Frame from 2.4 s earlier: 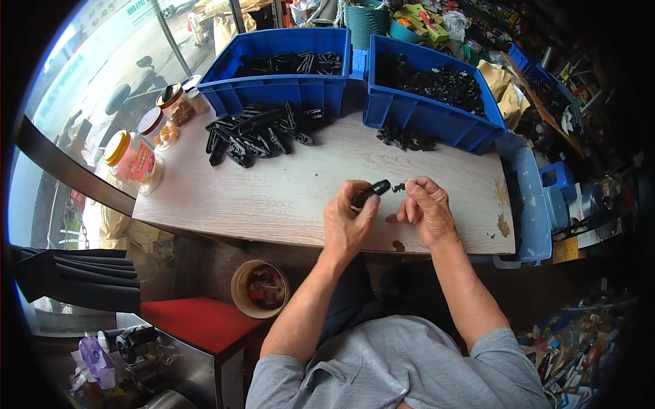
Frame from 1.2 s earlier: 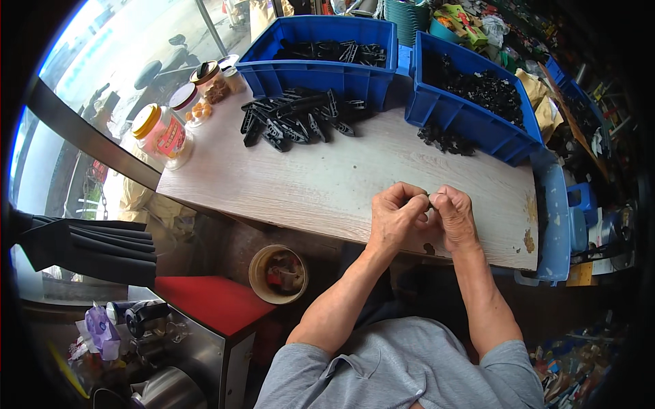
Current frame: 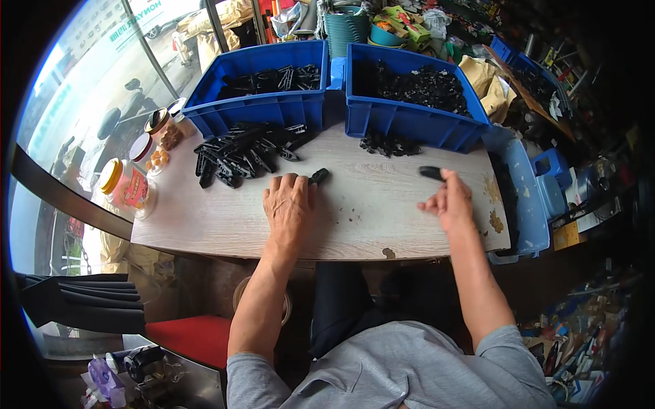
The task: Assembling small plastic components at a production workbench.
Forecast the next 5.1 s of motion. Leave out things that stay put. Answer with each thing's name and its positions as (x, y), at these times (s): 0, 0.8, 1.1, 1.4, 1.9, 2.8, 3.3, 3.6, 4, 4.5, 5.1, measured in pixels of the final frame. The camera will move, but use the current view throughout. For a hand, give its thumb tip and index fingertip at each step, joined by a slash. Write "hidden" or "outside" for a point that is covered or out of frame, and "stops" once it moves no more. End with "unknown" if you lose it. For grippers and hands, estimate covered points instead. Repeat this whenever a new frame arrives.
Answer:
long black plastic housing: (318, 178) (331, 182) (331, 181) (327, 184) (327, 184) (359, 195) (371, 202) (369, 202) (374, 201) (387, 199) hidden
small black plastic clip: hidden hidden (419, 154) (403, 178) (382, 189) (385, 188) hidden hidden hidden hidden hidden
long black plastic housing: (288, 154) (288, 154) (288, 154) (288, 154) (288, 154) (288, 154) (288, 154) (288, 154) (288, 154) (288, 154) (314, 168)
left hand: (311, 185)/(304, 180) (326, 189)/(317, 185) (320, 185)/(314, 181) (375, 201)/(369, 195) (375, 190)/(377, 192) (357, 198)/(351, 189) (386, 204)/(380, 198) (383, 199)/(380, 198) (369, 196)/(372, 198) (350, 191)/(348, 181) (316, 184)/(327, 158)
right hand: (444, 170)/(441, 184) (417, 148)/(419, 153) (424, 150)/(426, 156) (413, 170)/(414, 177) (395, 185)/(390, 187) (394, 187)/(392, 186) (388, 192)/(385, 192) (386, 192)/(384, 192) (381, 193)/(387, 205) (401, 189)/(401, 203) (449, 162)/(449, 165)

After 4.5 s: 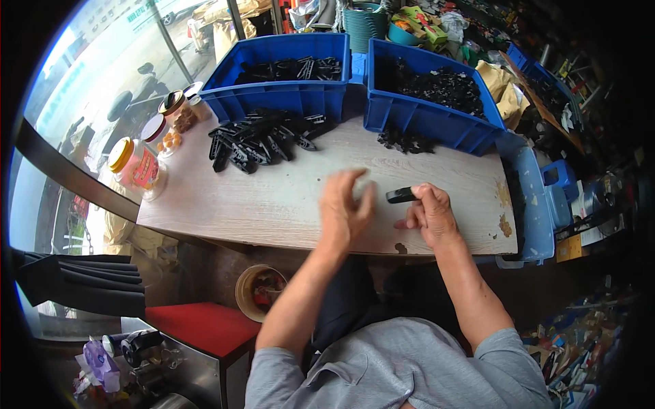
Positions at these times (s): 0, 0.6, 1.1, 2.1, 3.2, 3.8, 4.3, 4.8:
long black plastic housing: (305, 144) (330, 160) (352, 173) (347, 175) (357, 183) (395, 201) (392, 201) (398, 204)
left hand: (366, 184)/(364, 174) (331, 175)/(343, 150) (344, 181)/(345, 156) (410, 184)/(409, 182) (355, 195)/(350, 179) (401, 204)/(395, 195) (407, 200)/(402, 196) (391, 198)/(394, 198)
right hand: (416, 186)/(415, 200) (463, 163)/(462, 166) (428, 153)/(431, 153) (421, 179)/(416, 189) (418, 188)/(417, 189) (415, 191)/(414, 190) (409, 194)/(408, 191) (401, 195)/(408, 209)

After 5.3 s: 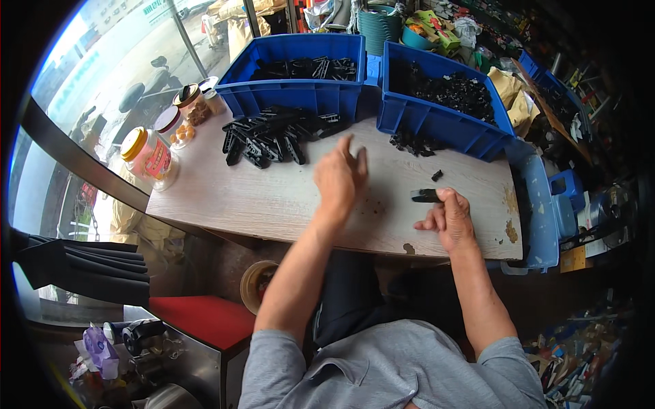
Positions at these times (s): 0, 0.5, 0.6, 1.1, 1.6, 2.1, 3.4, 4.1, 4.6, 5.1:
small black plastic clip: (437, 175) (437, 175) (437, 175) (436, 174) (418, 195) (414, 190) hidden hidden hidden hidden
long black plastic housing: (330, 130) (344, 141) (355, 150) (361, 161) (361, 161) (361, 161) (404, 195) (410, 203) (459, 187) hidden
left hand: (364, 152)/(353, 140) (339, 150)/(335, 139) (345, 159)/(342, 151) (394, 200)/(386, 191) (413, 185)/(415, 183) (407, 185)/(409, 190) (418, 197)/(415, 193) (405, 192)/(407, 195) (386, 145)/(384, 134) (385, 164)/(386, 157)
right hand: (441, 186)/(442, 207) (491, 175)/(487, 184) (471, 173)/(470, 182) (435, 173)/(439, 178) (419, 185)/(418, 192) (418, 191)/(418, 190) (422, 189)/(421, 188) (414, 191)/(420, 208) (471, 182)/(469, 205) (496, 179)/(490, 189)

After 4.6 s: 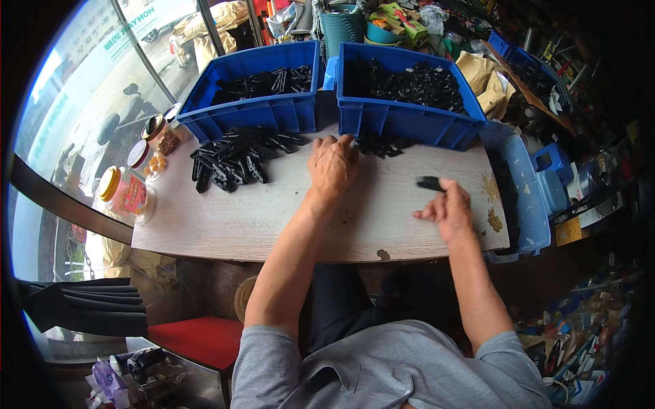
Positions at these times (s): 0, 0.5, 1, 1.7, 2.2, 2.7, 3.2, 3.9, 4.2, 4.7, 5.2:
small black plastic clip: hidden (365, 158) (376, 161) (397, 179) (402, 179) (402, 180) (403, 180) (396, 186) (399, 188) hidden hidden
long black plastic housing: hidden hidden hidden hidden (347, 156) (351, 157) (353, 170) (366, 202) (378, 197) (388, 202) (396, 202)
left hand: (353, 150)/(349, 139) (354, 170)/(355, 162) (368, 170)/(369, 165) (333, 150)/(331, 133) (324, 166)/(321, 154) (347, 163)/(341, 154) (349, 179)/(347, 166) (359, 205)/(356, 195) (373, 206)/(368, 195) (396, 206)/(392, 199) (390, 194)/(388, 200)
right hand: (444, 177)/(445, 201) (473, 169)/(469, 180) (411, 173)/(410, 174) (406, 174)/(404, 178) (410, 175)/(410, 180) (412, 176)/(411, 179) (413, 177)/(412, 182) (406, 185)/(405, 187) (407, 188)/(406, 189) (404, 194)/(402, 194) (400, 193)/(401, 195)

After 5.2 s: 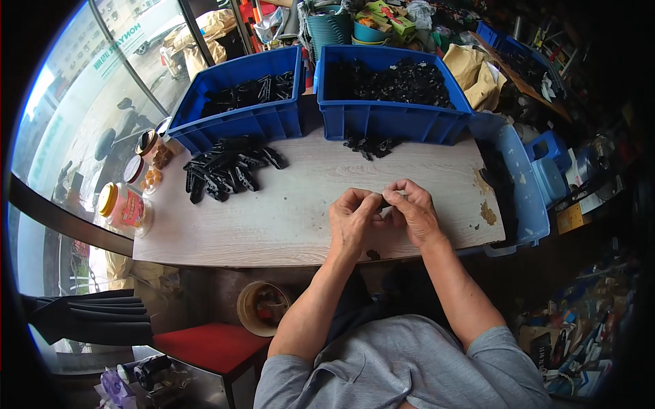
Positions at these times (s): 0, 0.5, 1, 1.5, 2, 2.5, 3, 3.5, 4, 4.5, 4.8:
small black plastic clip: hidden hidden hidden hidden hidden (384, 169) (377, 185) (381, 186) stops
long black plastic housing: (273, 158) (273, 158) (273, 158) (273, 158) (273, 158) (273, 158) (273, 158) (283, 159) (293, 159) (288, 160) (301, 159)
left hand: (376, 194)/(375, 200) (375, 200)/(375, 202) (380, 204)/(380, 203) (383, 207)/(384, 207) (386, 209)/(385, 210) (374, 168)/(378, 175) (371, 182)/(373, 183) (293, 166)/(286, 157) (289, 174)/(286, 159) (287, 165)/(281, 161) (301, 165)/(295, 164)
right hand: (386, 192)/(388, 194) (384, 196)/(389, 210) (513, 163)/(508, 174) (414, 144)/(417, 154) (388, 138)/(393, 146) (394, 170)/(393, 172) (382, 185)/(381, 180) (389, 182)/(391, 183) stops

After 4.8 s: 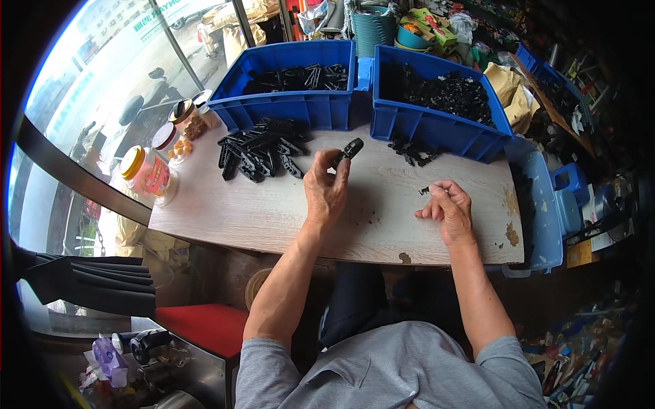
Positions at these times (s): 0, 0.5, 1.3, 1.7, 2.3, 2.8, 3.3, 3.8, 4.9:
long black plastic housing: (348, 152) (362, 176) (394, 207) (412, 205) (419, 207) (418, 208) (478, 179) hidden hidden
left hand: (346, 159)/(340, 156) (366, 194)/(366, 179) (388, 213)/(384, 200) (418, 208)/(416, 201) (415, 197)/(415, 201) (412, 200)/(413, 202) (299, 179)/(305, 156) (345, 176)/(355, 160) (394, 199)/(389, 190)
right hand: (433, 187)/(431, 189) (432, 187)/(431, 189) (432, 189)/(431, 190) (430, 196)/(429, 195) (426, 195)/(424, 198) (422, 197)/(428, 214) (490, 179)/(483, 197) (443, 167)/(444, 173) (414, 171)/(415, 173)

